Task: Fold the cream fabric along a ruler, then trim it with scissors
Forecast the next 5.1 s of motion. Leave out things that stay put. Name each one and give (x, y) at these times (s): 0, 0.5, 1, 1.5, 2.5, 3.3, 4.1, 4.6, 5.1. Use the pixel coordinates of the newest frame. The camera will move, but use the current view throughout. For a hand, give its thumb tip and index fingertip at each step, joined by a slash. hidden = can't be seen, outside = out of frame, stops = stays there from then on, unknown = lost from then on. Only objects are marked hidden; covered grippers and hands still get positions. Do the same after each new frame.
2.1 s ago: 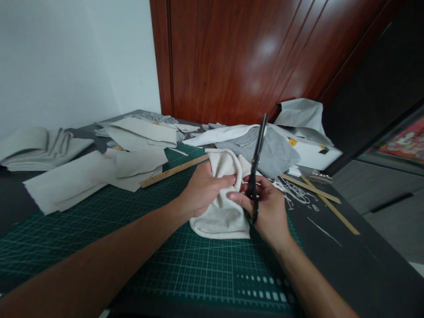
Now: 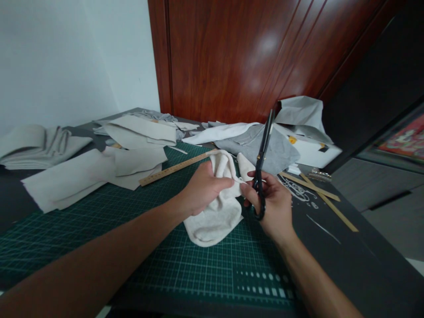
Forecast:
cream fabric piece: (216, 203) (211, 203) (193, 181) (180, 174) (183, 176) (181, 176) (179, 174) (178, 172) (178, 171)
black tailor scissors: (260, 164) (260, 165) (243, 177) (224, 193) stops
left hand: (239, 184)/(236, 175) (242, 179)/(234, 175) (225, 154)/(213, 149) (212, 141)/(200, 137) (217, 149)/(205, 142) (211, 149)/(204, 143) (210, 144)/(202, 141) (206, 136)/(199, 139) (206, 132)/(198, 140)
right hand: (238, 187)/(248, 176) (243, 183)/(247, 178) (226, 201)/(231, 189) (210, 221)/(214, 205) (213, 218)/(218, 207) (213, 221)/(218, 211) (210, 229)/(218, 215) stops

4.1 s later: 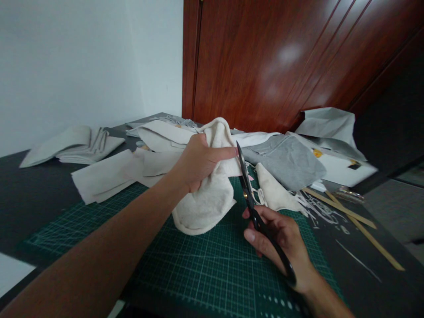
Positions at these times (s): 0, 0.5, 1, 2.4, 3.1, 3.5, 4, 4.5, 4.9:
left hand: (242, 153)/(232, 149) (239, 145)/(230, 147) (239, 141)/(228, 148) (237, 134)/(224, 144) stops
right hand: (237, 240)/(244, 225) (237, 239)/(245, 227) (237, 241)/(245, 228) (238, 241)/(242, 228) (235, 246)/(243, 227) (235, 245)/(242, 227) (235, 241)/(242, 227) (231, 244)/(236, 223) (235, 242)/(236, 220)

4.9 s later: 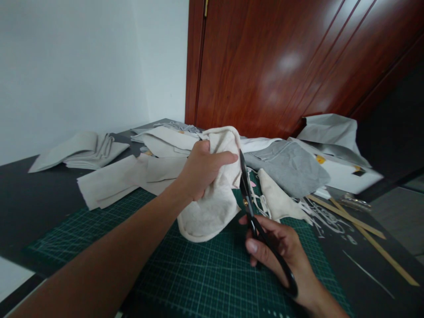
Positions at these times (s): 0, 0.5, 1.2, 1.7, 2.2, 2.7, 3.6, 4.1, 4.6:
left hand: (239, 157)/(229, 154) (246, 152)/(234, 157) (244, 144)/(232, 151) (242, 146)/(230, 151) (244, 144)/(230, 152) (240, 145)/(229, 151) (244, 148)/(235, 154) (243, 149)/(233, 154) (235, 156)/(228, 148)
right hand: (239, 252)/(239, 228) (246, 248)/(242, 227) (241, 254)/(243, 231) (241, 257)/(245, 233) (242, 255)/(246, 234) (241, 257)/(246, 236) (241, 253)/(246, 240) stops

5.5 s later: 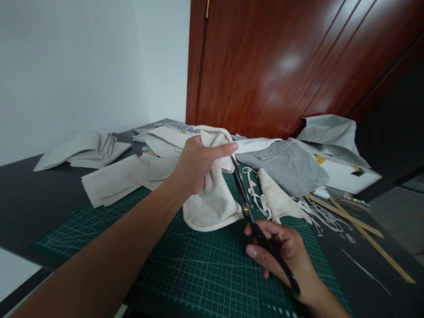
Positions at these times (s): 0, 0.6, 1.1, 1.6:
left hand: (246, 147)/(229, 148) (238, 153)/(239, 147) (242, 153)/(236, 147) (244, 152)/(233, 147)

